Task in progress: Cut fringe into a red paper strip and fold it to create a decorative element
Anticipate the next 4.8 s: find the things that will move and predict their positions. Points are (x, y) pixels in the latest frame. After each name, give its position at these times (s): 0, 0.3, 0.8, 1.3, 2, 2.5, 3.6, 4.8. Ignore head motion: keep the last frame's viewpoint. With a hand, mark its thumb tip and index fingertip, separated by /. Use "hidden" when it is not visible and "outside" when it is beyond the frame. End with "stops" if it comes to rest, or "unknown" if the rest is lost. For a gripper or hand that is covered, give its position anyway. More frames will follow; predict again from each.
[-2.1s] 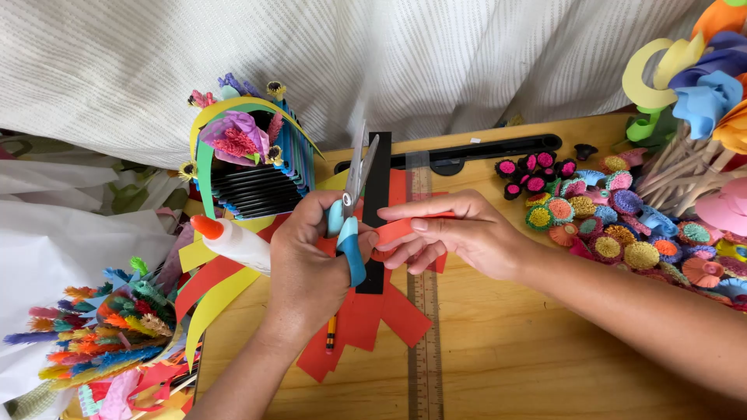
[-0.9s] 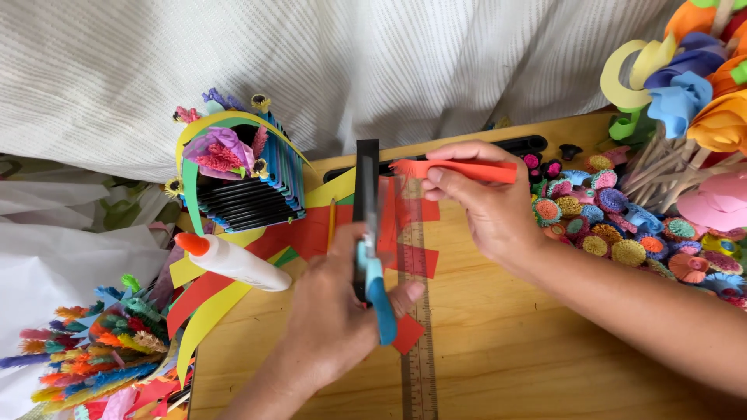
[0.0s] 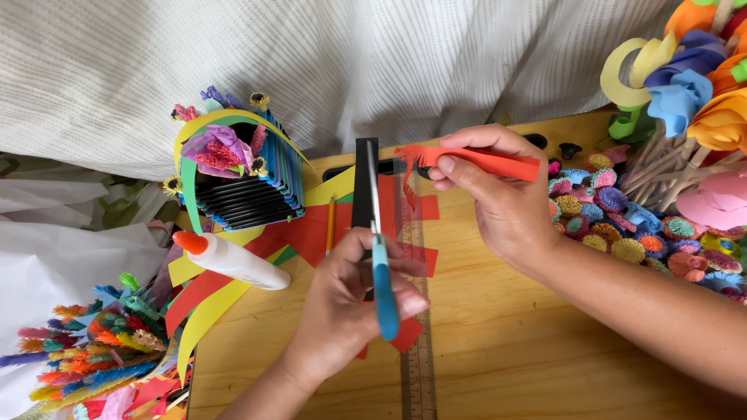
blue-handled scissors: (377, 236) (376, 232) (403, 251) stops
folded red paper strip with fringe: (469, 160) (470, 158) (469, 172) (453, 199) stops
left hand: (423, 303)/(397, 263) (415, 281)/(403, 239) (406, 296)/(413, 244) (408, 288)/(406, 231) (411, 288)/(405, 233) (409, 283)/(412, 240) (409, 286)/(407, 284) (400, 293)/(391, 297)
right hand: (442, 159)/(448, 146) (442, 158)/(448, 145) (438, 175)/(448, 160) (421, 207)/(428, 191) stops

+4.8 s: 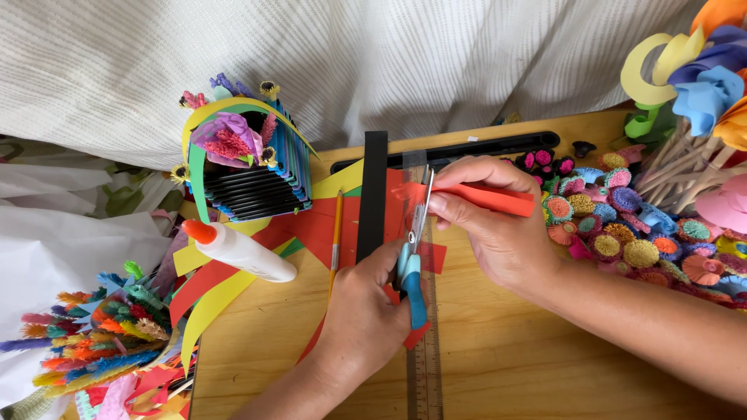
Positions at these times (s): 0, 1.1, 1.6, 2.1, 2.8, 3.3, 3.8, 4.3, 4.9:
left hand: (410, 288)/(402, 292) (411, 283)/(401, 288) (411, 282)/(401, 286) (413, 280)/(400, 285) (424, 287)/(419, 281) (424, 284)/(422, 277) (423, 281)/(417, 281) (425, 282)/(428, 273) (421, 280)/(421, 272)

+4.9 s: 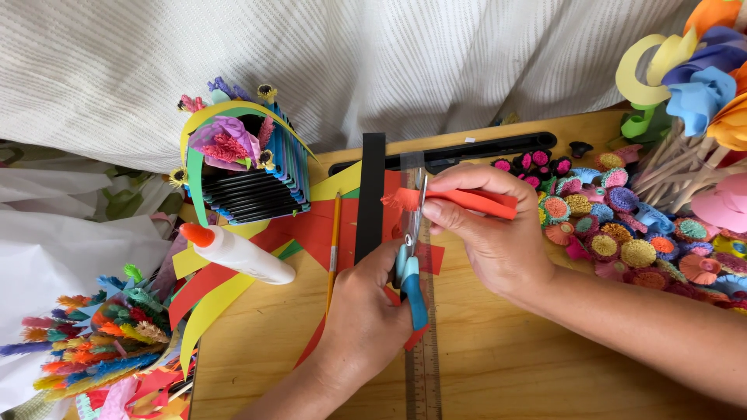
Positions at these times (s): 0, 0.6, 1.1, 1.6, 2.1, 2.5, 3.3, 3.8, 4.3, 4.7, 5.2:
left hand: (419, 281)/(419, 273) (424, 287)/(419, 283) (426, 292)/(430, 259) (427, 293)/(431, 264) (426, 288)/(432, 252) (425, 283)/(427, 255) (415, 281)/(410, 282) (418, 280)/(397, 289) (422, 286)/(406, 289) stops

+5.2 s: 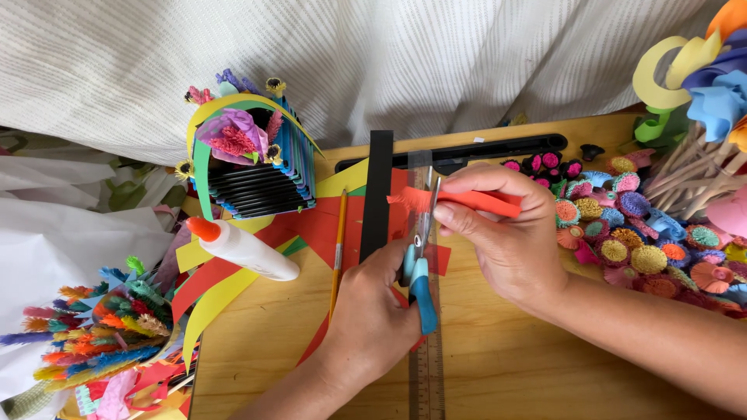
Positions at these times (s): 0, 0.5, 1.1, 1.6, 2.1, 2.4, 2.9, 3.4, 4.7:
left hand: (425, 284)/(411, 285) (430, 289)/(417, 287) (432, 291)/(432, 280) (430, 284)/(420, 288) (423, 289)/(420, 289) (431, 289)/(416, 292) (430, 286)/(426, 284) (429, 289)/(436, 272) (427, 283)/(420, 287)

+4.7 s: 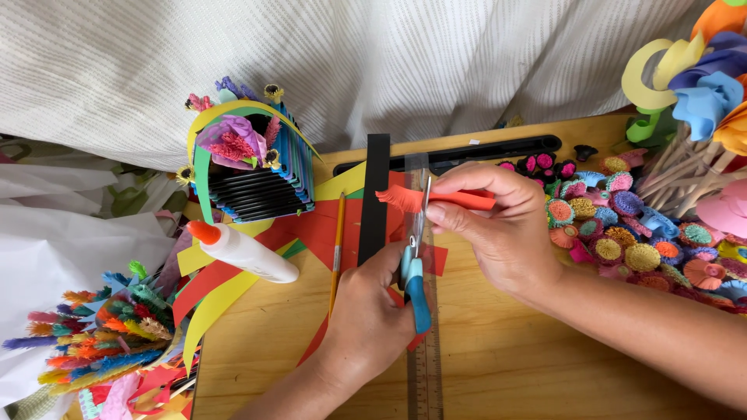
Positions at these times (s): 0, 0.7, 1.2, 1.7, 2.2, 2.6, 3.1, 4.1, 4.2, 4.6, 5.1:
folded red paper strip with fringe: (437, 198) (435, 200) (434, 200) (433, 200) (432, 199) (430, 199) (430, 199) (424, 202) stops
left hand: (423, 283)/(416, 287) (423, 288)/(405, 291) (424, 291)/(411, 289) (421, 288)/(407, 293) (420, 286)/(408, 292) (423, 288)/(429, 274) (420, 285)/(415, 289) (419, 286)/(413, 288) (427, 291)/(407, 294) (425, 287)/(409, 289) (427, 291)/(413, 292)

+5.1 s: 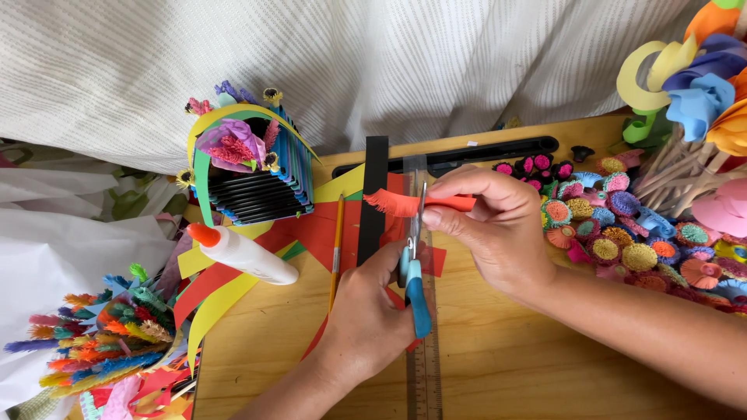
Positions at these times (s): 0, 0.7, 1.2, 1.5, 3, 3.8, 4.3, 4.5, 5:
left hand: (425, 290)/(411, 291) (418, 282)/(412, 284) (416, 282)/(410, 281) (419, 294)/(431, 264) (424, 291)/(415, 286) (423, 293)/(417, 282) (424, 290)/(417, 284) (409, 287)/(408, 290) (417, 283)/(407, 287)

